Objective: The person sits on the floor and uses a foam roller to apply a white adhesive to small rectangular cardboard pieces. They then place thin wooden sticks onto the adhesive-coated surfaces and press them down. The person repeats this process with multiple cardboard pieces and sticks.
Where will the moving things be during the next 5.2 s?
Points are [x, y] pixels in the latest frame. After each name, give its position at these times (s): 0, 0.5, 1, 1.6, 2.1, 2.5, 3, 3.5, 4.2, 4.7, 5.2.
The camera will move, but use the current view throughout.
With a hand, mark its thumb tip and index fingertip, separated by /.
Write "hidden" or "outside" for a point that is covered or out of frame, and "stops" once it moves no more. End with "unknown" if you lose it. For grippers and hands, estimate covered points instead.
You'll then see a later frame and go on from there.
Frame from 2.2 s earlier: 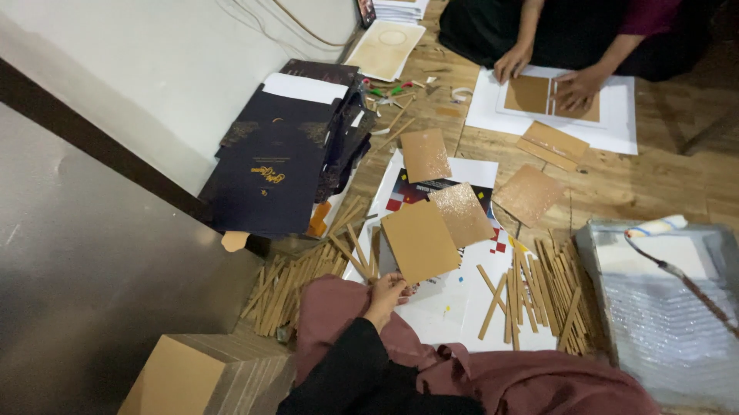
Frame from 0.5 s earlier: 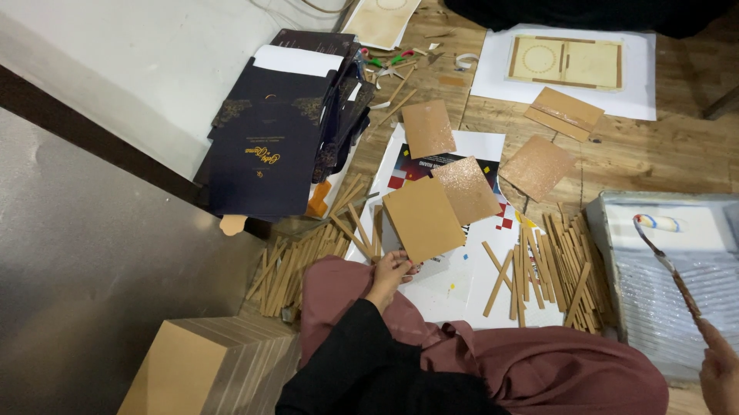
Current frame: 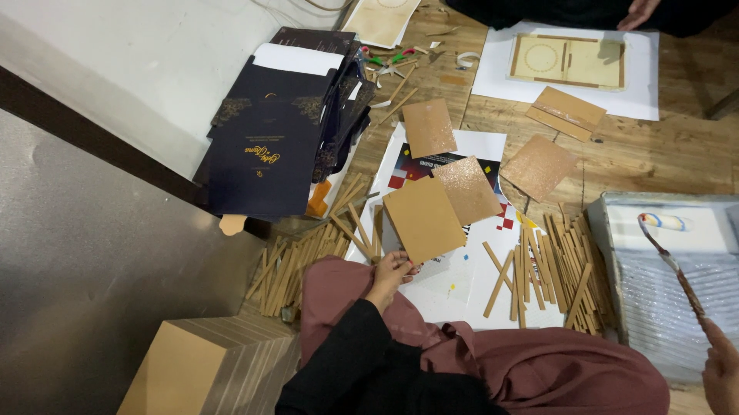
foam paint roller with blue handle: [689, 293] [697, 293] [695, 293] [685, 287] [678, 303] [685, 302] [703, 330] [605, 254] [461, 283] [430, 229] [461, 281]
brown rectangular cardboard piece: [424, 219] [424, 219] [424, 219] [424, 219] [424, 219] [424, 219] [424, 219] [424, 219] [418, 208] stops
right hand: [712, 356]/[705, 322] [719, 355]/[714, 320] [718, 359]/[711, 319] [719, 348]/[700, 306] [721, 376]/[693, 325] [719, 373]/[699, 324] outside/[726, 358] [638, 319]/[622, 273] [500, 353]/[477, 308] [456, 276]/[441, 248] [502, 352]/[476, 303]

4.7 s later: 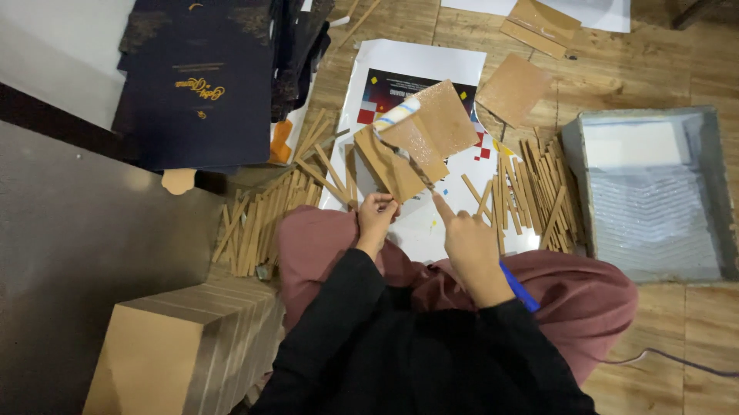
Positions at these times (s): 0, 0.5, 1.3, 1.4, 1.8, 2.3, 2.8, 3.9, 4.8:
foam paint roller with blue handle: [424, 178] [460, 231] [492, 264] [487, 262] [407, 197] [428, 227] [435, 231] [485, 255] [477, 251]
left hand: [395, 204]/[388, 198] [394, 199]/[392, 199] [396, 201]/[393, 200] [397, 201]/[393, 200] [396, 203]/[392, 199] [397, 204]/[393, 202] [326, 201]/[344, 194] [384, 204]/[378, 200] [397, 211]/[398, 214]
right hand: [455, 226]/[437, 197] [506, 297]/[479, 252] [524, 351]/[511, 288] [538, 339]/[509, 287] [439, 250]/[423, 212] [466, 283]/[446, 248] [475, 290]/[454, 254] [545, 335]/[510, 281] [513, 315]/[499, 272]

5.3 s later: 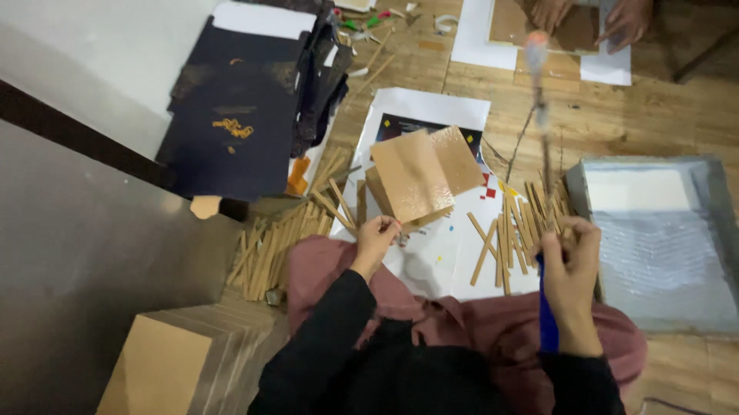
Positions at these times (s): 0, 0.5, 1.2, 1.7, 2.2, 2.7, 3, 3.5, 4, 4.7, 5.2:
foam paint roller with blue handle: [547, 184] [579, 163] [575, 161] [575, 161] [577, 162] [581, 167] [536, 176] [402, 62] [666, 299] [631, 271] [633, 275]
brown rectangular cardboard piece: [412, 175] [404, 68] [397, 82] stops
brown rectangular cardboard piece: [457, 161] [457, 161] [457, 161] [433, 161] [443, 145] [452, 109] stops
left hand: [396, 224]/[397, 229] [383, 108]/[387, 105] [388, 142]/[377, 141] [396, 151]/[390, 152] [405, 131]/[406, 129] [419, 159]/[424, 156] [369, 184]/[366, 165] [328, 220]/[318, 204] [337, 224]/[333, 212] stops
right hand: [550, 235]/[562, 227] [564, 203]/[572, 196] [563, 196]/[574, 185] [561, 199]/[570, 191] [563, 201]/[573, 194] [568, 206]/[577, 196] [528, 215]/[536, 197] [421, 87]/[402, 52] [710, 382]/[696, 329] [679, 334]/[644, 285] [669, 341]/[645, 298]

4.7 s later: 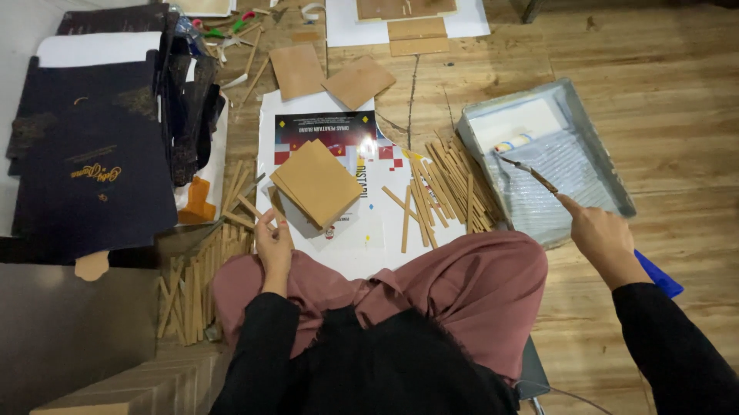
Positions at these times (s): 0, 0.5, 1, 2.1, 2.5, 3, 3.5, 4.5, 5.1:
foam paint roller with blue handle: [546, 184] [547, 188] [558, 197] [315, 214] [349, 245] [367, 261] [319, 245] [318, 246] [351, 273]
left hand: [280, 223]/[272, 211] [281, 225]/[275, 212] [304, 226]/[295, 218] [322, 230]/[325, 239] [326, 235]/[329, 243] [326, 234]/[329, 242] [325, 235]/[331, 241] [270, 238]/[285, 236] [252, 252]/[273, 234]
right hand: [594, 223]/[559, 193] [590, 232]/[564, 203] [610, 235]/[589, 207] [384, 249]/[351, 223] [412, 295]/[387, 261] [429, 321]/[405, 276] [374, 289]/[359, 250] [386, 283]/[357, 256] [412, 311]/[388, 281]

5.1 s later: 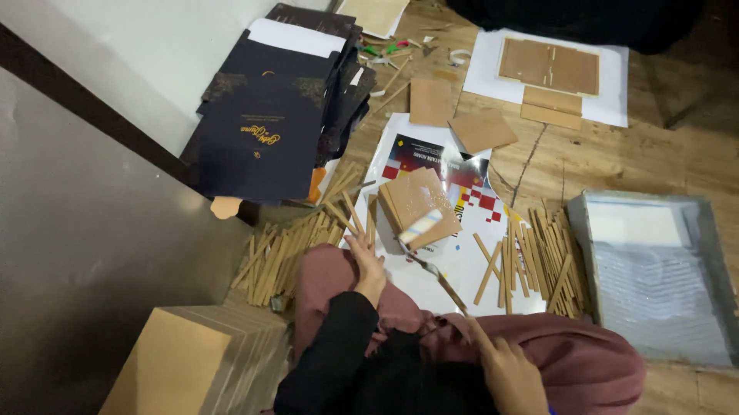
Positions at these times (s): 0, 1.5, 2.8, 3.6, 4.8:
foam paint roller with blue handle: [453, 295] [481, 309] [649, 336] [640, 308] [640, 308]
left hand: [344, 239]/[361, 231] [401, 248]/[378, 236] [399, 255]/[374, 240] [397, 255]/[370, 237] [391, 255]/[368, 236]
right hand: [483, 356]/[469, 317] [519, 381]/[503, 339] [671, 378]/[672, 379] [465, 249]/[459, 236] [455, 240]/[450, 234]

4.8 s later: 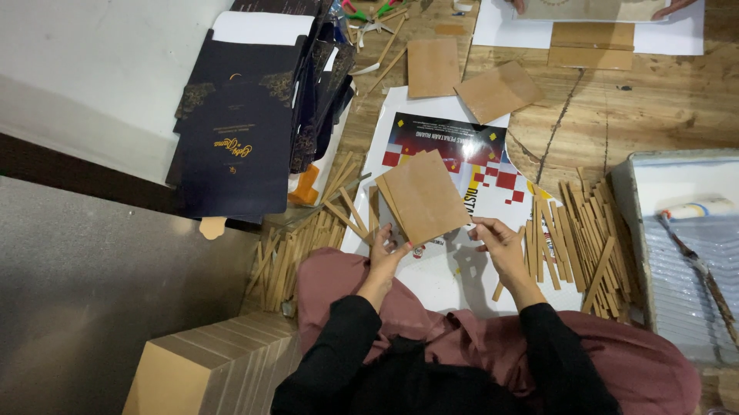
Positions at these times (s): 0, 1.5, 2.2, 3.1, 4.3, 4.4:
brown rectangular cardboard piece: [427, 197] [431, 192] [436, 192] [561, 104] stops
left hand: [411, 244]/[387, 224] [406, 242]/[405, 240] [411, 241]/[409, 242] [379, 233]/[391, 223] [406, 234]/[398, 224] [408, 234]/[401, 230]
right hand: [478, 226]/[473, 219] [473, 232]/[472, 231] [481, 235]/[482, 227] [569, 164]/[576, 162] [491, 237]/[487, 222] [486, 238]/[486, 225]

